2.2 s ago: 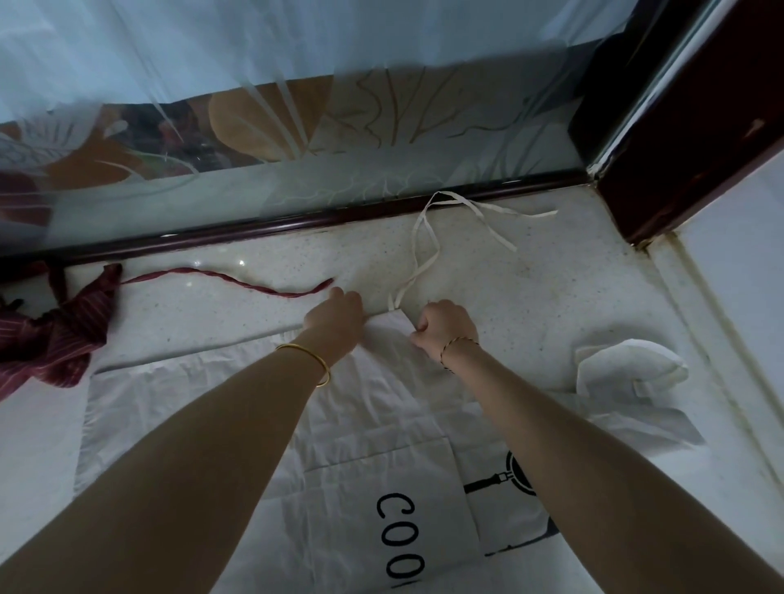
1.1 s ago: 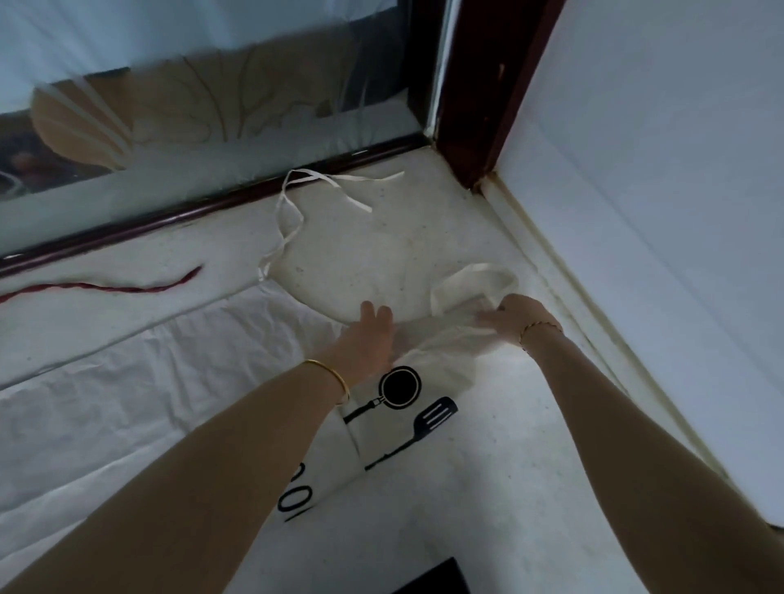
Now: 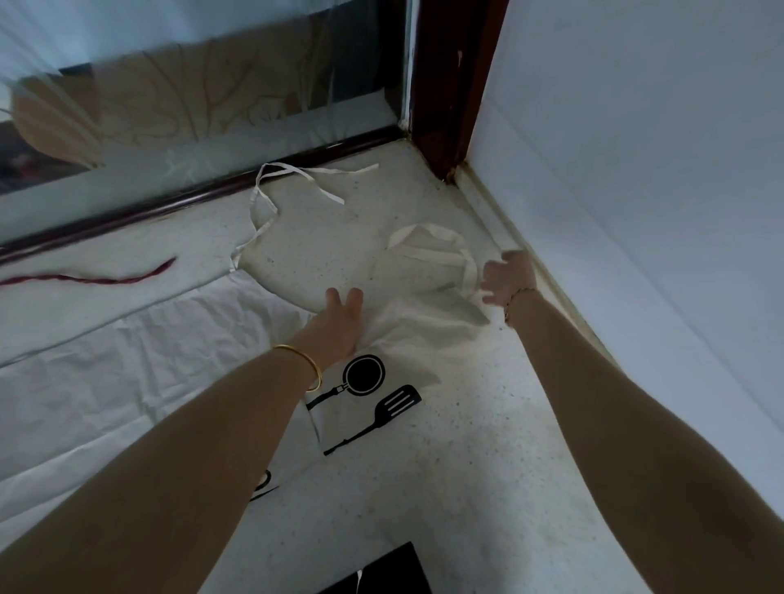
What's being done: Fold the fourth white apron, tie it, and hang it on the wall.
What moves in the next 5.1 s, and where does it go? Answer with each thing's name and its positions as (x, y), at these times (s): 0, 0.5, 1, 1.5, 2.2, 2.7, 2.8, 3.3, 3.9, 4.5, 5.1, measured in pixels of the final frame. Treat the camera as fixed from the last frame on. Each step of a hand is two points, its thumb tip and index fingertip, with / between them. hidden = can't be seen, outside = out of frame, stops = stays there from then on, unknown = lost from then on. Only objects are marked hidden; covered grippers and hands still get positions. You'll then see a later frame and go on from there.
white printed apron: (227, 380) (227, 371) (227, 370) (222, 377) (201, 413) (185, 414) (182, 414) (181, 397) (188, 364) (191, 355) (203, 360)
left hand: (352, 325)/(353, 299) (362, 344)/(403, 310) (357, 348)/(403, 304) (361, 339)/(384, 305) (197, 548)/(194, 492) (163, 504)/(167, 492) (149, 538)/(159, 490) (71, 492)/(85, 475) (12, 421)/(20, 406) (1, 387)/outside outside
right hand: (486, 270)/(498, 259) (464, 315)/(471, 328) (468, 309)/(470, 294) (444, 309)/(436, 280) (241, 464)/(238, 422) (262, 452)/(252, 430) (260, 434)/(257, 421) (242, 382)/(259, 373) (211, 316)/(223, 316) (196, 291)/(207, 292) (189, 302)/(203, 296)

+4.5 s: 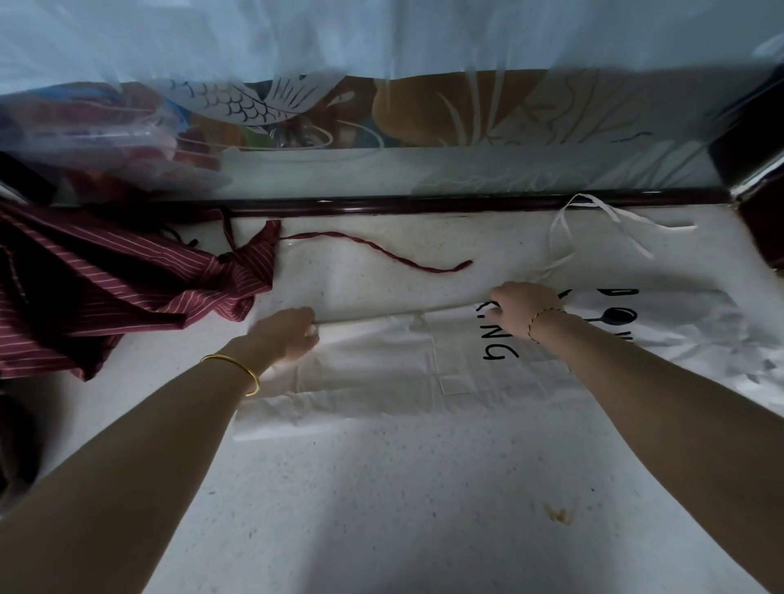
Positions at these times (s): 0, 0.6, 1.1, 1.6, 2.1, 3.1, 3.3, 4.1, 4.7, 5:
white printed apron: (478, 365) (483, 372) (520, 381) (516, 388) (537, 386) (493, 388) (492, 390) (505, 401) (523, 393) (514, 393)
left hand: (314, 328)/(307, 329) (305, 327)/(299, 312) (366, 381)/(378, 362) (317, 385)/(308, 351) (483, 367)/(486, 322) (570, 394)/(555, 356) (594, 400)/(548, 361) (645, 341)/(634, 362) (705, 329)/(711, 333) (698, 346)/(694, 347)
right hand: (492, 302)/(503, 307) (478, 309)/(488, 306) (453, 363)/(449, 351) (441, 380)/(455, 346) (491, 363)/(477, 345) (762, 393)/outside (769, 397)/(778, 403) (632, 421)/(622, 401) outside (741, 389)/(721, 351)

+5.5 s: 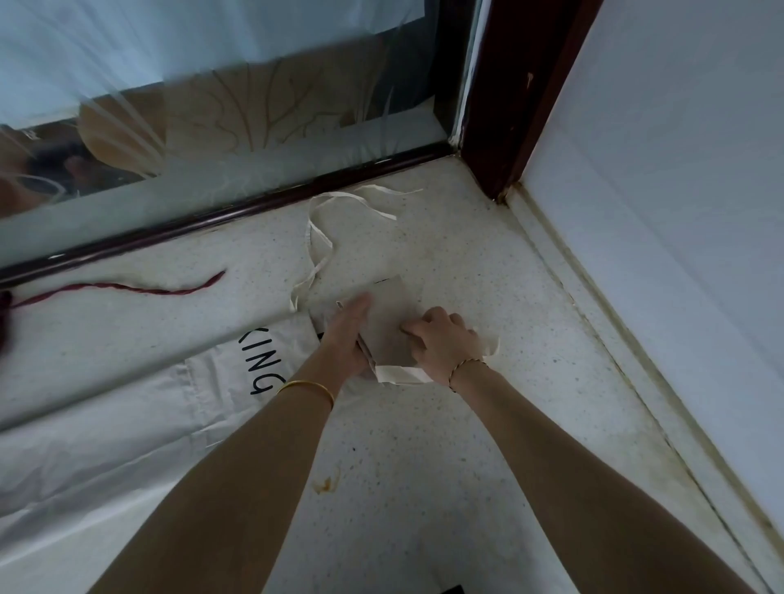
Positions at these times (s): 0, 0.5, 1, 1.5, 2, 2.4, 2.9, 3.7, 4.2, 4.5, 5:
white printed apron: (227, 392) (207, 400) (207, 401) (178, 421) (215, 402) (207, 406) (205, 402) (182, 411) (203, 405) (220, 405) (263, 409)
left hand: (374, 300)/(385, 303) (371, 333)/(376, 317) (371, 354)/(384, 318) (320, 362)/(328, 338) (156, 414)/(168, 402) (23, 467)/(16, 459) (31, 500)/outside (24, 500)/(22, 445) (20, 473)/(31, 437) (34, 456)/(73, 428) (99, 472)/(120, 461)
right hand: (410, 336)/(400, 326) (407, 335)/(400, 320) (447, 340)/(446, 352) (320, 298)/(319, 320) (332, 373)/(351, 338) (289, 389)/(296, 355) (64, 504)/(45, 445) (24, 472)/(59, 457) (84, 468)/(98, 431) (108, 466)/(106, 440) (193, 511)/(180, 496)

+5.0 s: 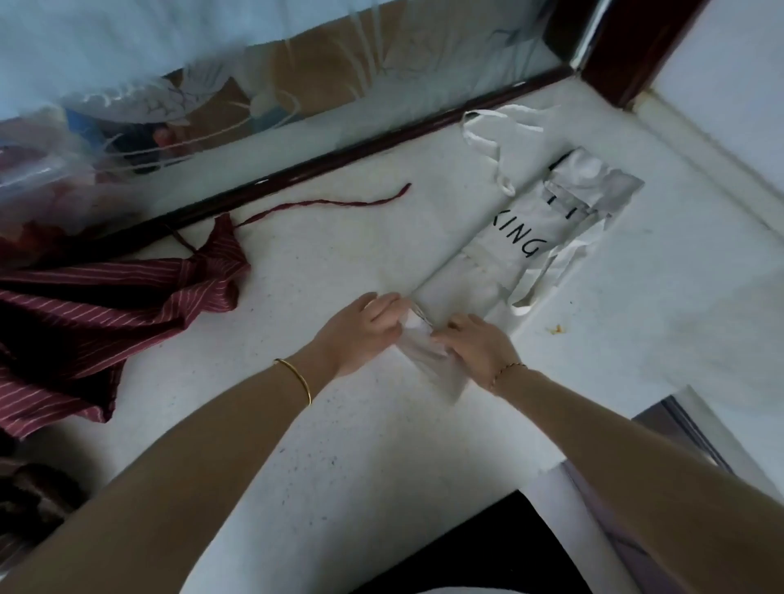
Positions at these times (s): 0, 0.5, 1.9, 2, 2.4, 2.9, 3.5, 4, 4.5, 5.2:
white printed apron: (514, 263) (547, 263) (564, 260) (562, 259) (567, 249) (564, 244) (560, 245) (568, 242) (556, 260) (552, 254)
left hand: (366, 340)/(379, 331) (438, 356)/(452, 344) (505, 365)/(501, 328) (495, 369)/(498, 329) (518, 331)/(505, 320) (525, 292)/(507, 277) (503, 327)/(515, 297) (521, 288)/(525, 281) (528, 286)/(511, 271) (515, 315)/(524, 290)
right hand: (454, 359)/(441, 349) (491, 386)/(504, 363) (585, 350)/(588, 336) (581, 348)/(589, 334) (565, 344)/(563, 333) (583, 325)/(596, 312) (580, 312)/(598, 308) (573, 345)/(594, 309) (609, 296)/(618, 307) (601, 292)/(607, 288)

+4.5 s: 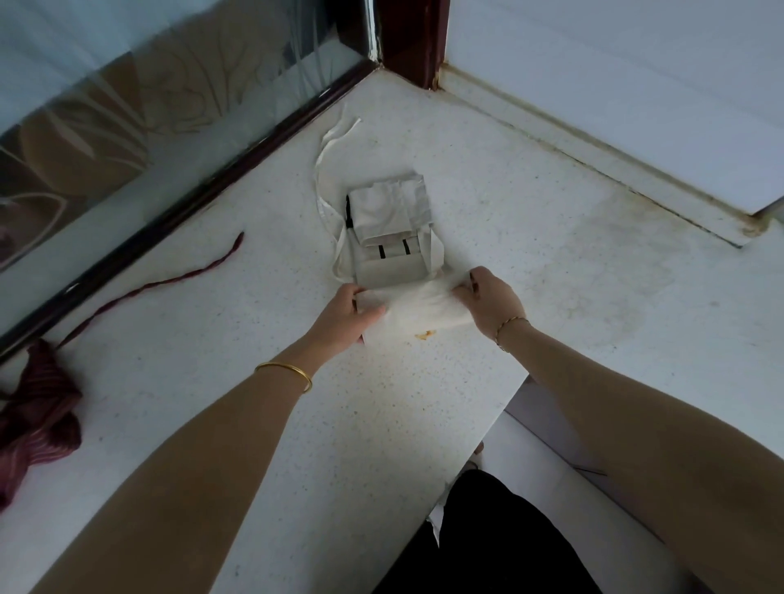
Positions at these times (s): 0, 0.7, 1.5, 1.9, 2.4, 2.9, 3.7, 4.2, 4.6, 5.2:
white printed apron: (402, 267) (398, 261) (396, 271) (395, 274) (400, 269) (400, 263) (396, 281) (395, 284) (394, 289) (387, 313)
left hand: (382, 304)/(368, 291) (385, 333)/(385, 306) (371, 293)/(354, 291) (349, 333)/(336, 322) (394, 327)/(389, 296) (382, 299)/(385, 273) (366, 278)/(340, 262) (368, 286)/(351, 260) (358, 279)/(358, 263) (356, 294)/(363, 281)
right hand: (460, 285)/(472, 291) (453, 282)/(459, 275) (447, 272)/(458, 267) (443, 275)/(456, 273) (448, 279)/(448, 266) (440, 288)/(441, 272) (426, 272)/(437, 236) (428, 264)/(410, 251) (422, 270)/(422, 264) (385, 300)/(391, 285)

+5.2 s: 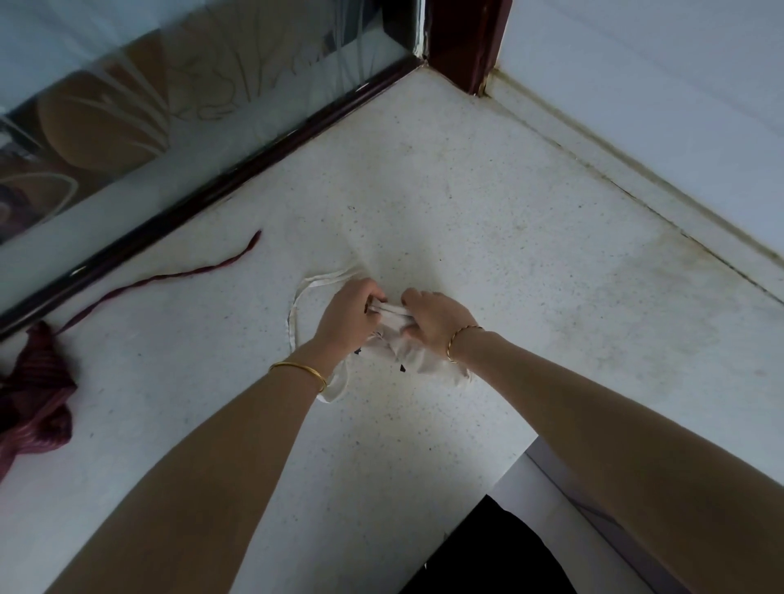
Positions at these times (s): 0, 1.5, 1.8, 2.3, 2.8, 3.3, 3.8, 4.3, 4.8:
white printed apron: (402, 337) (483, 252) (482, 224) (477, 203) (480, 233) (468, 248) (459, 252) (506, 285) (469, 288)
left hand: (372, 312)/(381, 299) (395, 270)/(408, 255) (400, 232)/(406, 238) (430, 207)/(422, 213) (442, 264)/(445, 269) (456, 242)/(456, 231) (457, 247)/(439, 232) (498, 275)/(494, 235) (474, 282)/(468, 267)
right hand: (402, 323)/(410, 308) (476, 228)/(467, 224) (474, 200)/(465, 199) (468, 166)/(486, 179) (467, 201)/(463, 193) (455, 218)/(455, 215) (487, 142)/(436, 200) (470, 225)/(537, 264) (474, 143)/(474, 146)

